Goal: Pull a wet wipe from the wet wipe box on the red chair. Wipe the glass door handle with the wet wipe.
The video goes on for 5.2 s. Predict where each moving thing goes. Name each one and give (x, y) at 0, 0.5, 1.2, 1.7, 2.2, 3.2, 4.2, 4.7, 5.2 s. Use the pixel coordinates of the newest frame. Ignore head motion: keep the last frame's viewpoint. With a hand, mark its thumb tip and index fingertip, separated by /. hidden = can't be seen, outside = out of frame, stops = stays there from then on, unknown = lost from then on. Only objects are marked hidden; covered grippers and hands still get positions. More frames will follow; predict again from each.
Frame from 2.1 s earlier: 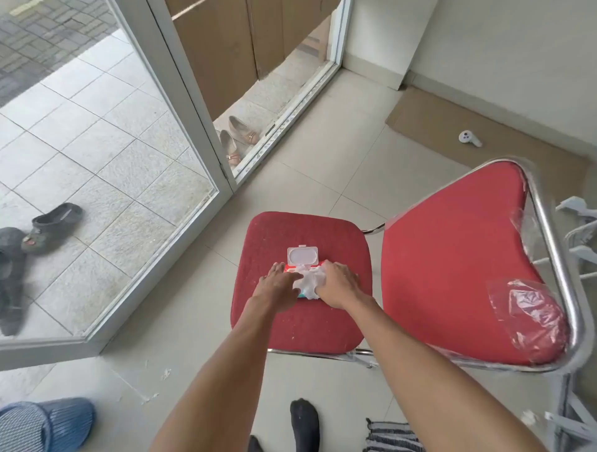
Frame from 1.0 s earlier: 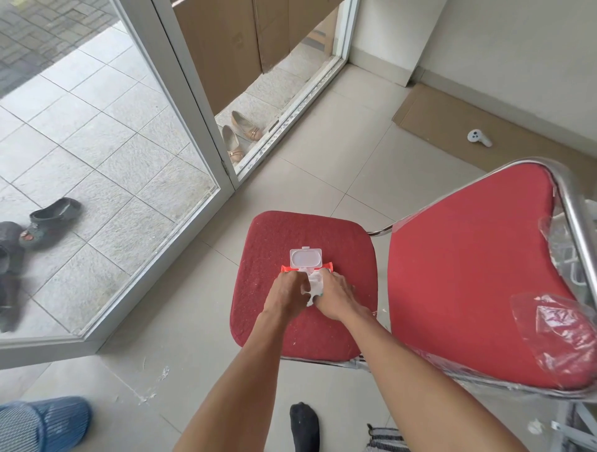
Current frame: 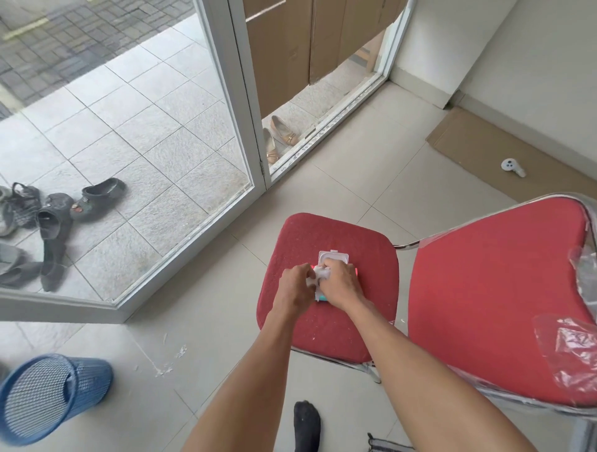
white wet wipe: (319, 275) (272, 256) (2, 242) hidden hidden hidden hidden hidden hidden
left hand: (309, 286)/(313, 281) (264, 273)/(267, 267) outside/(12, 265) unknown
right hand: (326, 279)/(318, 278) (274, 261)/(274, 261) outside/(10, 254) unknown

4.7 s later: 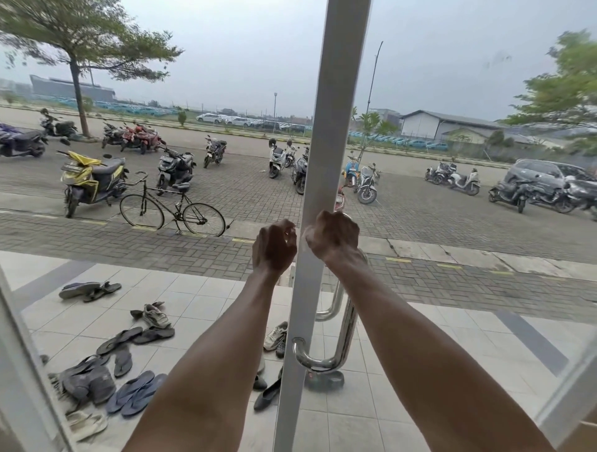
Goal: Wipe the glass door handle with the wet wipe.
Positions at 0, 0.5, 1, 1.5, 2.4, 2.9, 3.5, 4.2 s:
white wet wipe: hidden hidden hidden (322, 240) (332, 241) (346, 250) (350, 255) (354, 257)
left hand: (290, 229)/(294, 228) (286, 226)/(289, 231) (301, 226)/(306, 227) (296, 230)/(309, 221) (300, 244)/(322, 231) (311, 241)/(327, 236) stops
right hand: (315, 225)/(319, 238) (312, 224)/(311, 235) (311, 229)/(312, 235) (330, 255)/(330, 248) (339, 263)/(339, 260) (349, 260)/(359, 249) (349, 263)/(360, 253) (348, 257)/(370, 244)

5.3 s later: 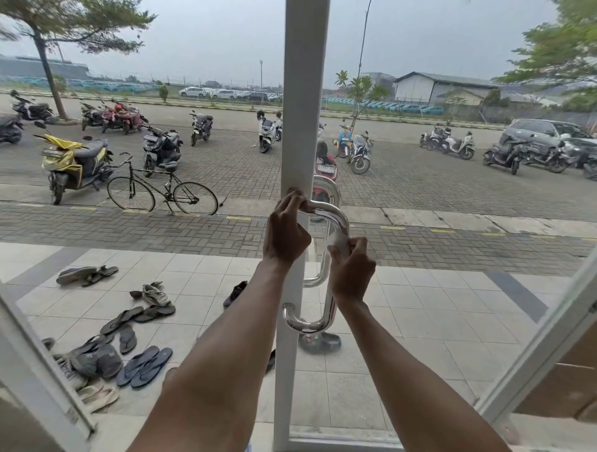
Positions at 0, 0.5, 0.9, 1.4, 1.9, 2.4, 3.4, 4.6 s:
white wet wipe: (339, 243) (338, 246) (339, 231) (337, 252) (331, 280) (332, 278) (327, 310) (311, 332)
left hand: (291, 223)/(308, 206) (292, 231)/(304, 199) (296, 238)/(303, 199) (293, 253)/(304, 206) (298, 266)/(314, 228) (299, 285)/(316, 252) (292, 309)/(306, 274) (282, 324)/(294, 298)
right hand: (329, 245)/(347, 243) (329, 248)/(347, 246) (332, 232)/(347, 234) (332, 251)/(346, 253) (329, 282)/(340, 281) (327, 279)/(340, 279) (324, 304)/(331, 309) (308, 318)/(313, 334)

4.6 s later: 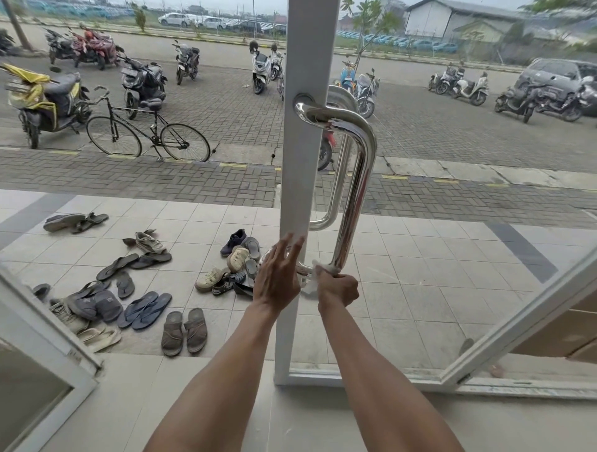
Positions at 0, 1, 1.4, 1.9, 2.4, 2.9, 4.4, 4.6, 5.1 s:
white wet wipe: (319, 277) (320, 271) (317, 267) (305, 270) (286, 254) (290, 257) (289, 250) (292, 250) (295, 254)
left hand: (286, 268)/(300, 238) (332, 270)/(327, 280) (318, 270)/(311, 281) (308, 263)/(297, 285) (296, 255)/(287, 259) (303, 257)/(290, 265) (297, 250)/(293, 255) stops
right hand: (315, 262)/(320, 279) (318, 264)/(330, 278) (318, 259)/(333, 267) (324, 265)/(340, 274) (322, 262)/(331, 269) (319, 260)/(329, 268) (323, 273)/(327, 278) (335, 288)/(321, 282) (332, 305)/(322, 283)

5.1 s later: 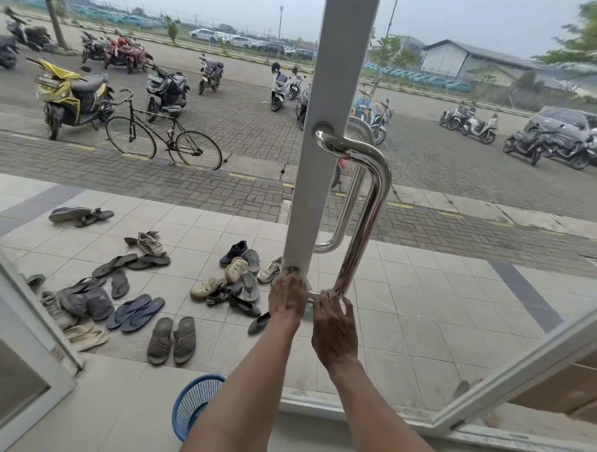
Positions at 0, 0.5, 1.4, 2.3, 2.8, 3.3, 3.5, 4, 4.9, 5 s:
white wet wipe: (297, 277) (299, 281) (302, 287) (304, 294) (294, 284) hidden hidden hidden (359, 278) (369, 266)
left hand: (300, 273)/(298, 276) (303, 276)/(303, 275) (291, 268)/(304, 276) (309, 286)/(309, 287) (320, 288)/(300, 288) (310, 302)/(323, 298) (307, 300)/(330, 279) (302, 321)/(319, 277) (342, 290)/(359, 286) (345, 281)/(362, 275)
right hand: (330, 335)/(322, 310) (330, 336)/(321, 312) (324, 322)/(317, 308) (328, 327)/(319, 302) (328, 348)/(322, 325) (342, 356)/(335, 337) (336, 352)/(330, 336) (335, 359)/(330, 345) (347, 346)/(345, 324) (349, 343)/(352, 314)

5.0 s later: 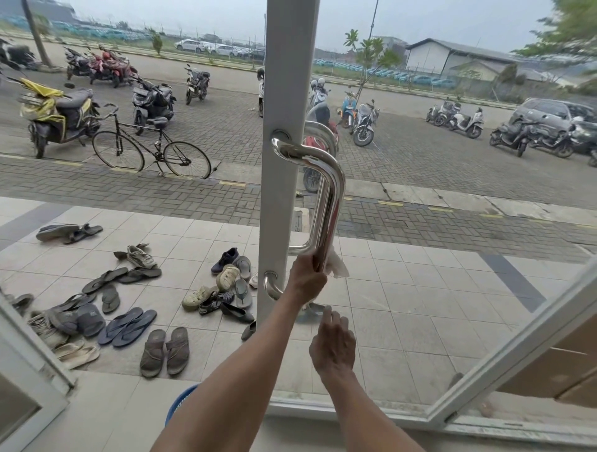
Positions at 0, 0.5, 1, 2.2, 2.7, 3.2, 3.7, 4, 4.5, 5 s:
white wet wipe: (336, 265) (332, 247) (332, 236) (317, 198) (301, 175) (308, 175) (287, 155) (277, 125) (316, 137) (325, 157)
left hand: (313, 281)/(329, 275) (317, 248)/(324, 254) (315, 242)/(331, 234) (310, 225)/(336, 200) (296, 201)/(310, 161) (268, 134)/(325, 140) (234, 115)/(286, 131) (287, 116)/(300, 139) (353, 158)/(337, 162) (331, 161)/(317, 132)
right hand: (324, 341)/(326, 313) (323, 311)/(333, 272) (330, 265)/(333, 240) (336, 235)/(336, 219) (335, 239)/(337, 223) (333, 240)/(338, 222) (332, 239)/(339, 221) (327, 225)/(342, 205) (329, 183)/(340, 173) (333, 189)/(348, 164)

